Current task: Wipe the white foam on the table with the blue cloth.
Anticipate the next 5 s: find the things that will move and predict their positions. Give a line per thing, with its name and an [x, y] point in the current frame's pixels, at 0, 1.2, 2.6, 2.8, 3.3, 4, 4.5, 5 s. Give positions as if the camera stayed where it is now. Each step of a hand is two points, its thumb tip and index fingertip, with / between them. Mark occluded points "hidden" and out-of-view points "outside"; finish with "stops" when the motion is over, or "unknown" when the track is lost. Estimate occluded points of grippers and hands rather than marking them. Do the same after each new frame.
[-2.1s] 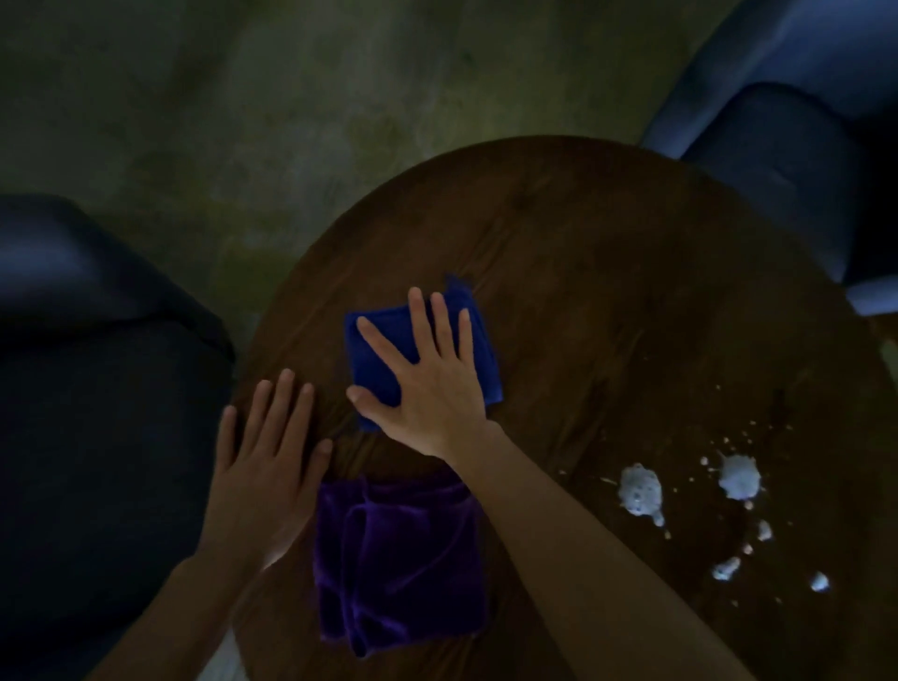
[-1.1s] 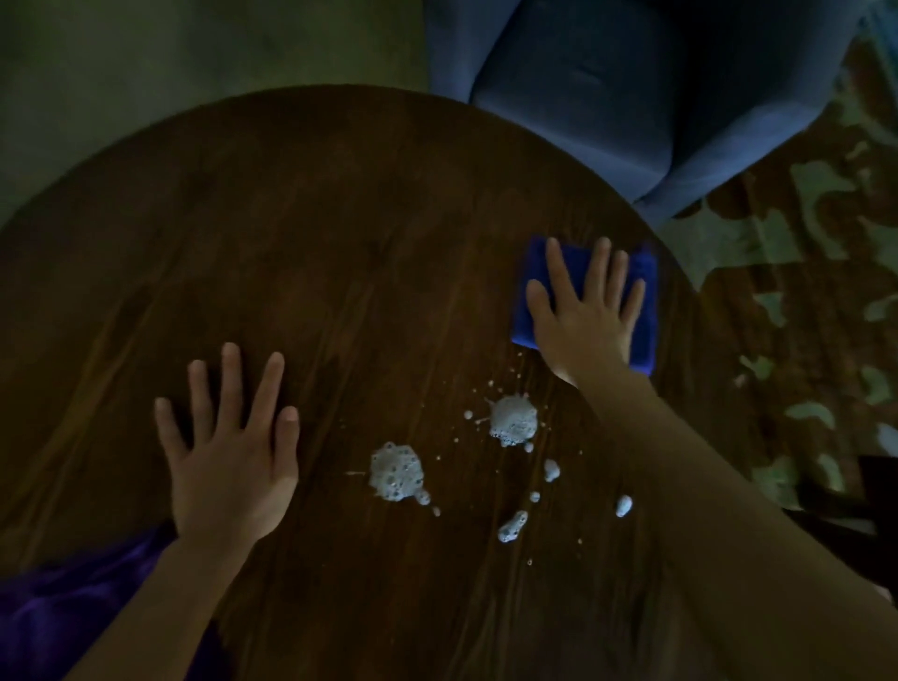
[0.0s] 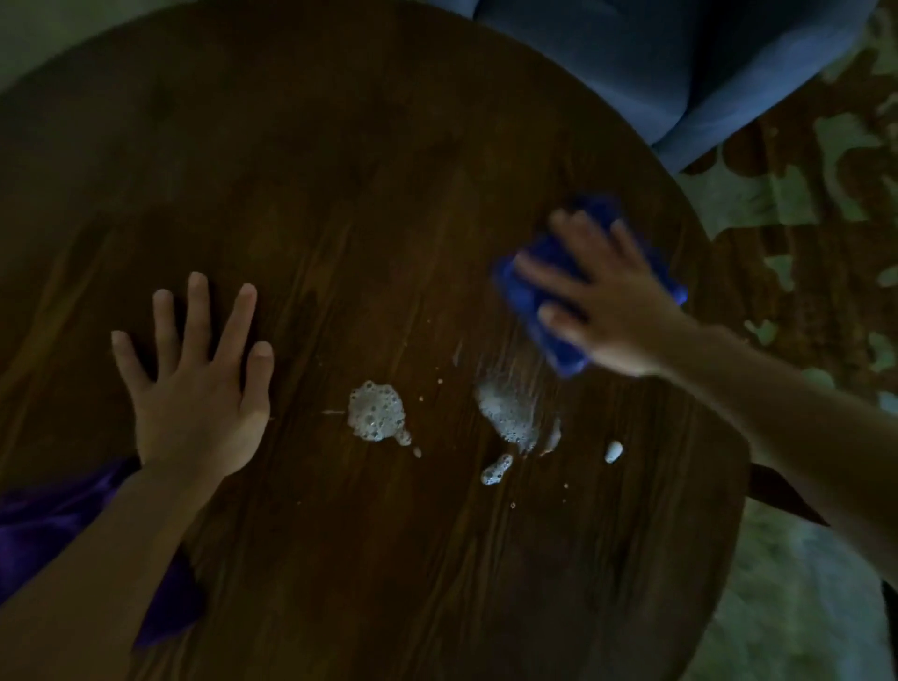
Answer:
blue cloth: [589, 285] [603, 312] [595, 364] [616, 263] [662, 459] [562, 203] [535, 391] [627, 373]
right hand: [546, 302]/[525, 248] [546, 298]/[568, 243] [550, 405]/[521, 339] [554, 248]/[582, 194] [607, 460]/[616, 400] [501, 205]/[511, 153] [523, 443]/[464, 404] [577, 344]/[621, 299]

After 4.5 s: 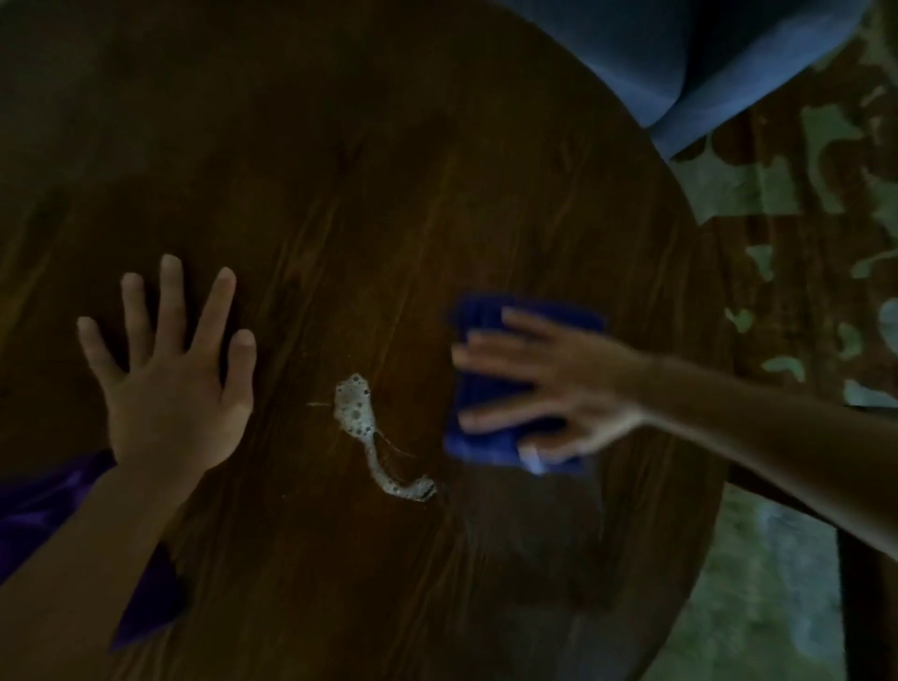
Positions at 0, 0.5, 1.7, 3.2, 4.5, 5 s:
blue cloth: [526, 383] [619, 366] [483, 533] [400, 371] [577, 581] [577, 453]
left hand: [242, 332]/[218, 270] [241, 332]/[214, 271] [235, 329]/[208, 268] [200, 326]/[187, 277] [200, 533]/[159, 467] [205, 530]/[165, 468]
right hand: [514, 436]/[455, 396] [570, 337]/[614, 292] [418, 536]/[442, 469] [355, 417]/[322, 356] [515, 585]/[521, 508] [520, 453]/[532, 388]

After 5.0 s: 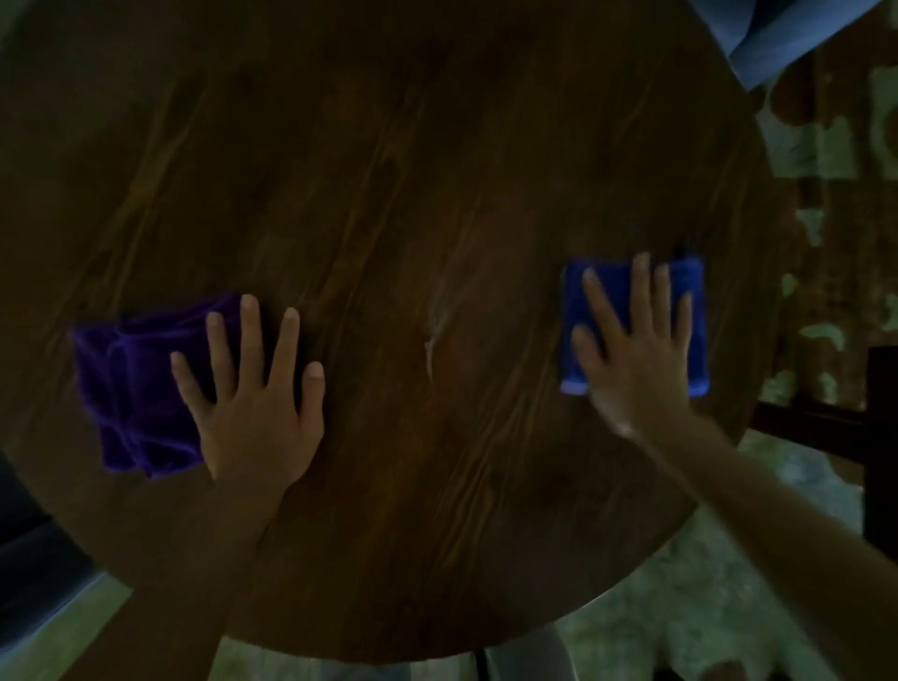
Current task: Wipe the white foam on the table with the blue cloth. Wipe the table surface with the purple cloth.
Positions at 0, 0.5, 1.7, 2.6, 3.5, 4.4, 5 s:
blue cloth: [634, 326] [637, 218] [672, 284] [568, 232] [148, 213] stops
purple cloth: [168, 385] [168, 385] [168, 385] [168, 385] [168, 385] [613, 230] [649, 242]
left hand: [312, 363]/[279, 313] [322, 378]/[292, 322] [337, 504]/[288, 447] [330, 502]/[290, 451] [337, 511]/[306, 460] [360, 381]/[330, 325] [367, 336]/[337, 278]
right hand: [582, 326]/[595, 273] [581, 206]/[607, 151] [625, 315]/[607, 252] [508, 237]/[521, 173] [30, 351]/[30, 270] [558, 220]/[581, 171] [602, 261]/[602, 200]

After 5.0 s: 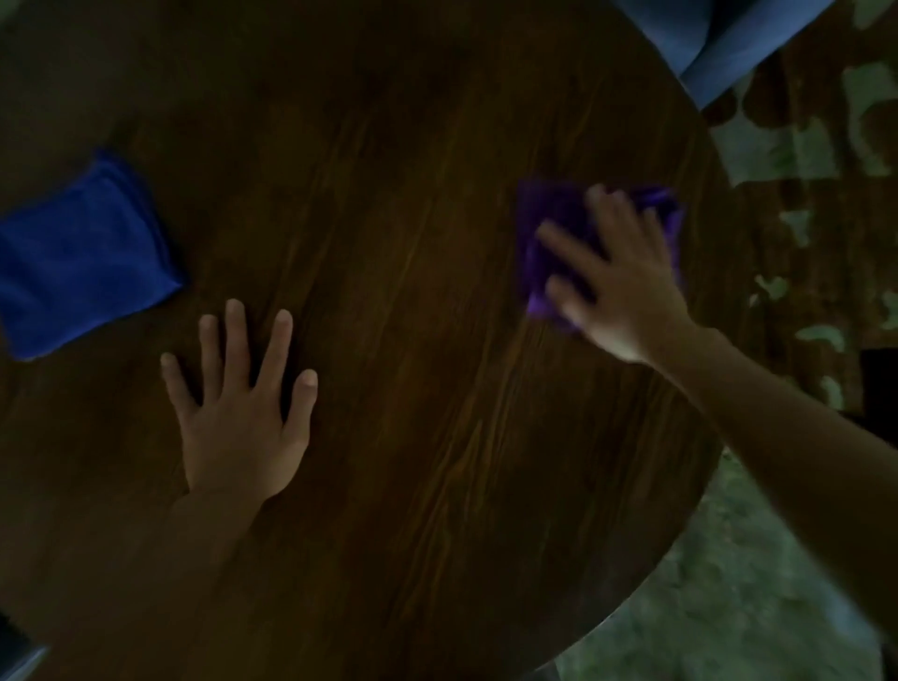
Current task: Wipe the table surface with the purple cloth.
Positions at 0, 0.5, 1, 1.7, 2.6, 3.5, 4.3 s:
purple cloth: [599, 258] [558, 509] [497, 602] [376, 513] [512, 397] [586, 165] [524, 123]
left hand: [306, 373]/[274, 314] [308, 373]/[277, 315] [301, 372]/[271, 313] [244, 366]/[223, 314] [253, 367]/[227, 313] [245, 363]/[216, 310] [255, 370]/[226, 316]
right hand: [552, 281]/[547, 218] [569, 551]/[515, 522] [491, 663]/[438, 626] [388, 577]/[322, 555] [526, 435]/[468, 397] [520, 164]/[543, 111] [480, 148]/[482, 93]

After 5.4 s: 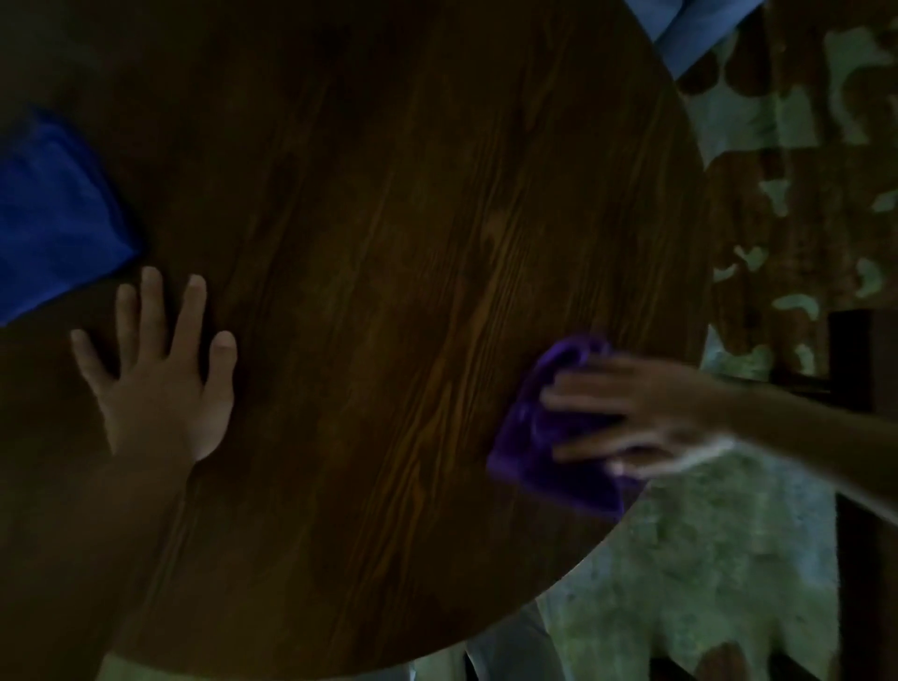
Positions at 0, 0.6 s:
purple cloth: [575, 424] [309, 249]
left hand: [225, 331]/[193, 280] [58, 455]/[25, 403]
right hand: [599, 446]/[548, 429] [259, 288]/[266, 227]

